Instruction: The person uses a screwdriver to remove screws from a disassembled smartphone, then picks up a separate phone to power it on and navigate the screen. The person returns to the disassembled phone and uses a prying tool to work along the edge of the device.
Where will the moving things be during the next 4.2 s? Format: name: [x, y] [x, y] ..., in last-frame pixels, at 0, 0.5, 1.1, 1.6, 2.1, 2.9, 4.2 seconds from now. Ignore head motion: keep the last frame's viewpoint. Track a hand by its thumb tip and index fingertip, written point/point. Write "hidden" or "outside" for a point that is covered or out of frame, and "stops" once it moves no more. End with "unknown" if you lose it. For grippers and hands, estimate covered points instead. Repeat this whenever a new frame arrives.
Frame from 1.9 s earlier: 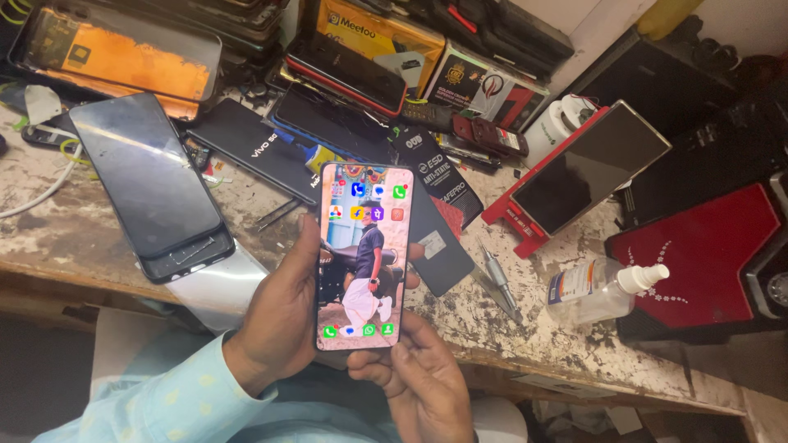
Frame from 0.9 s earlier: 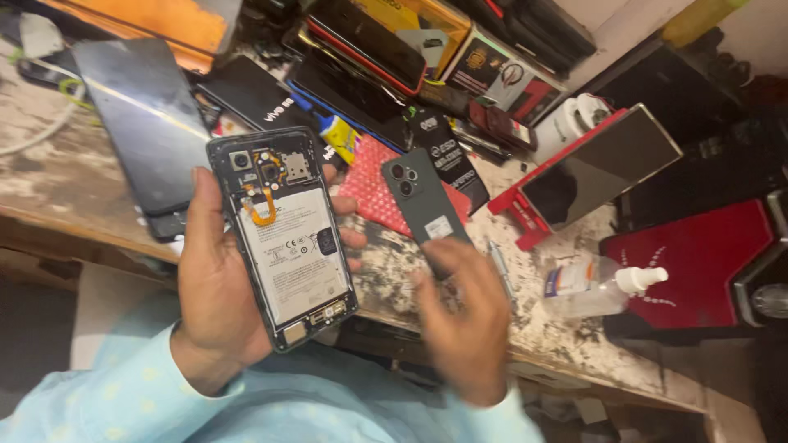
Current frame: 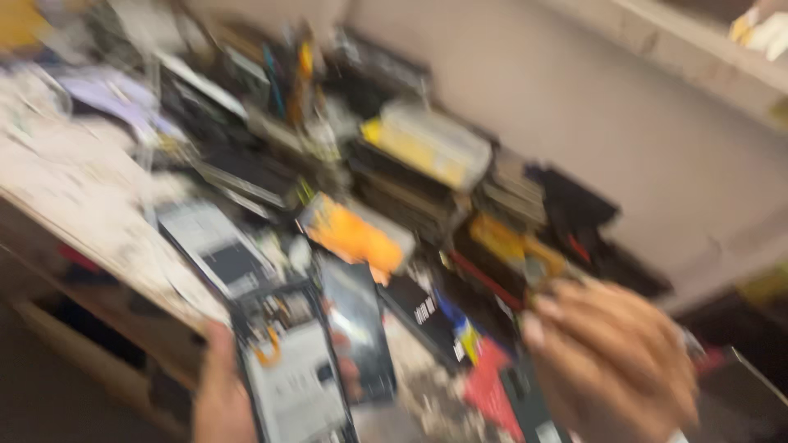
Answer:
smartphone with exposed battery: [293, 375] [333, 390] [353, 408] [386, 399] [430, 431] [425, 421] outside
yellow glue tube with blue cap: [467, 340] [467, 340] [478, 292] [474, 370] [530, 436] [518, 384] [503, 395]
left hand: [212, 332]/[315, 304] [268, 334]/[364, 330] [303, 350]/[395, 356] [342, 362]/[429, 339] [398, 367]/[477, 381] [379, 359]/[460, 364] [387, 374]/[473, 405]
right hand: [535, 305]/[555, 305] [475, 344]/[493, 336] [474, 300]/[483, 302] [498, 357]/[489, 366] [534, 417]/[534, 406] [523, 405]/[535, 382] [548, 410]/[548, 425]

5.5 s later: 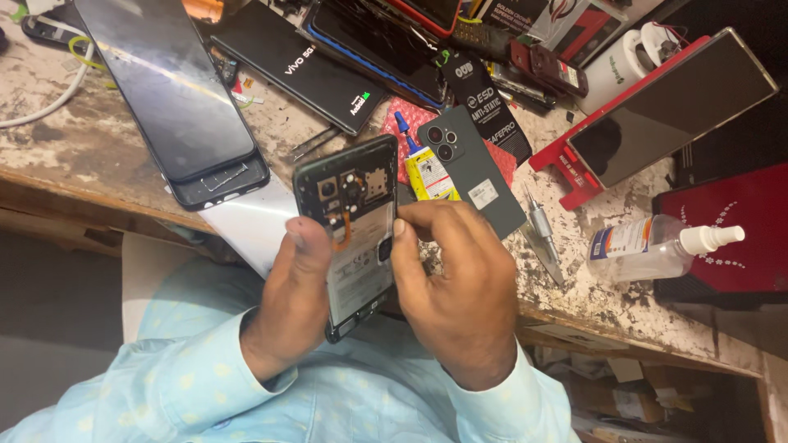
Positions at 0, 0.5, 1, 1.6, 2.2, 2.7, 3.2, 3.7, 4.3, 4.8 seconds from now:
smartphone with exposed battery: [351, 236] [337, 235] [318, 211] [315, 219] [311, 210] [311, 212] [300, 207] [309, 219] stops
left hand: [300, 223]/[377, 191] [260, 165]/[387, 183] [213, 144]/[360, 156] [220, 151]/[380, 176] [233, 209]/[360, 176] [239, 207]/[354, 179] [188, 141]/[328, 130] [200, 172]/[359, 175] [209, 175]/[364, 185] [234, 170]/[354, 167]
right hand: [402, 227]/[407, 215] [431, 223]/[433, 224] [440, 275]/[444, 256] [399, 276]/[395, 280] [399, 278]/[408, 265] [412, 274]/[414, 271] [480, 319]/[475, 342] [413, 282]/[412, 264] [399, 290]/[393, 273] [392, 263]/[394, 276]

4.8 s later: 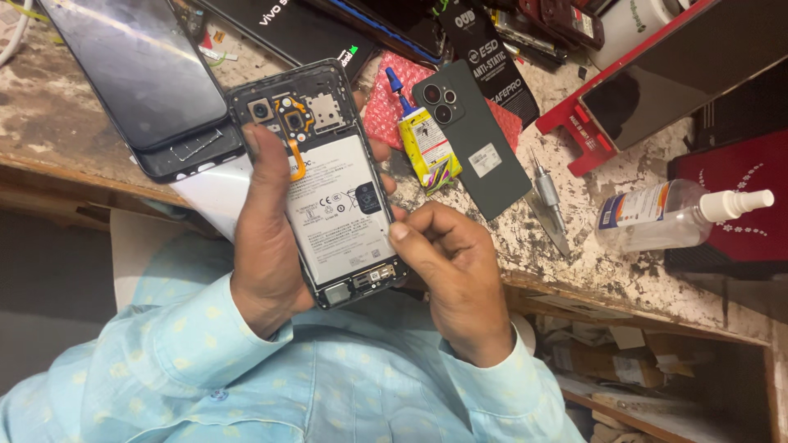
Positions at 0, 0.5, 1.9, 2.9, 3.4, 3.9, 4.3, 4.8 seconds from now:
smartphone with exposed battery: [319, 185] [328, 185] [46, 192] [263, 181] [303, 179] [303, 178] [300, 185] [295, 185]
black tweezers: hidden hidden [296, 102] [558, 267] [492, 304] [475, 316] [471, 305] [458, 314]
left hand: [234, 131]/[359, 130] [237, 111]/[358, 124] outside/[56, 70] [260, 156]/[282, 101] [309, 155]/[329, 106] [312, 159]/[332, 108] [312, 170]/[328, 115] [308, 169]/[325, 127]
right hand: [398, 231]/[400, 245] [408, 258]/[396, 239] [302, 113]/[293, 96] [524, 228]/[523, 185] [443, 273]/[455, 257] [424, 277]/[436, 267] [423, 268]/[434, 258] [410, 262]/[421, 256]

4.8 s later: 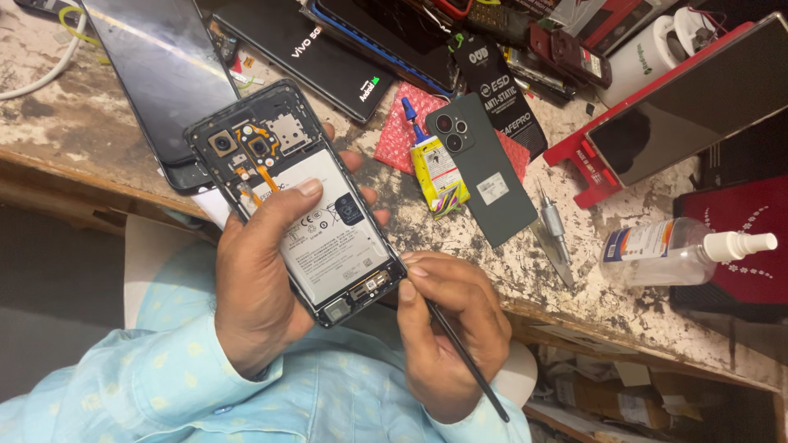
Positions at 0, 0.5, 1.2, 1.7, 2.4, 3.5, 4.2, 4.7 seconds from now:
smartphone with exposed battery: [295, 203] [297, 203] [296, 214] [300, 227] [308, 235] [310, 237] [299, 186] [335, 192]
black tweezers: [453, 340] [449, 326] [463, 343] [438, 355] [437, 354] [458, 350] [442, 359] [415, 382]
left hand: [309, 188]/[329, 146] [306, 189]/[332, 147] [306, 201]/[327, 150] [312, 212]/[333, 161] [321, 221]/[353, 187] [317, 225]/[340, 173] [190, 126]/[336, 110] [232, 128]/[373, 133]
right hand: [408, 284]/[418, 279] [405, 282]/[414, 277] [416, 300]/[433, 298] [399, 292]/[415, 291] [395, 294]/[411, 294] [410, 305]/[429, 295] [401, 332]/[410, 317] [367, 341]/[376, 336]

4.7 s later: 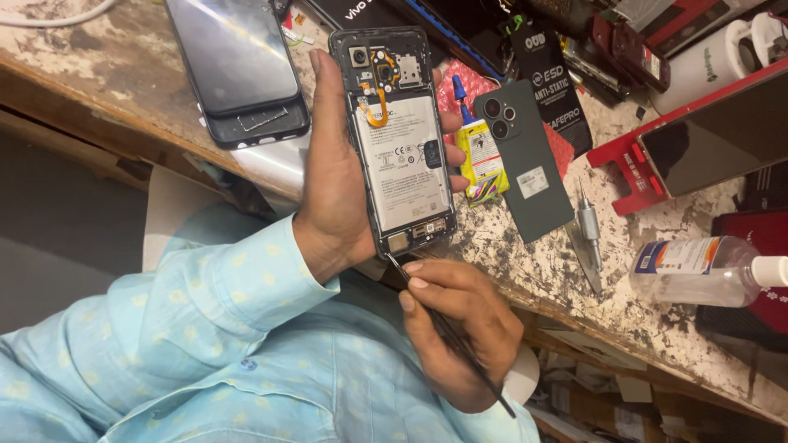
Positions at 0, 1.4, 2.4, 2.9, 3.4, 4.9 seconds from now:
smartphone with exposed battery: [394, 141] [393, 141] [373, 134] [381, 136] [383, 135] [380, 141]
black tweezers: [452, 337] [447, 328] [423, 303] [425, 310] [418, 310] [434, 335]
left hand: [308, 62]/[439, 87] [307, 65]/[437, 77] [279, 86]/[424, 100] [297, 92]/[428, 101] [301, 95]/[432, 103] [306, 102]/[435, 111]
right hand: [405, 295]/[418, 288] [405, 288]/[420, 284] [398, 262]/[408, 256] [406, 260]/[414, 270] [406, 270]/[414, 273] [415, 285]/[420, 277]

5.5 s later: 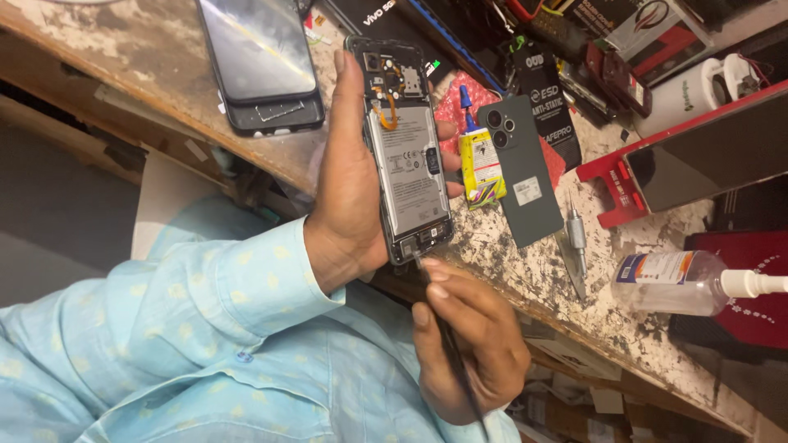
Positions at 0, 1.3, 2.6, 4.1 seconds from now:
smartphone with exposed battery: [399, 150] [389, 149] [385, 146] [422, 214]
black tweezers: [452, 348] [434, 347] [455, 335] [576, 293]
left hand: [331, 59]/[436, 106] [301, 76]/[423, 97] [292, 77]/[419, 91] [371, 128]/[472, 153]
right hand: [422, 305]/[439, 292] [401, 294]/[417, 292] [410, 300]/[427, 295] [582, 275]/[568, 260]

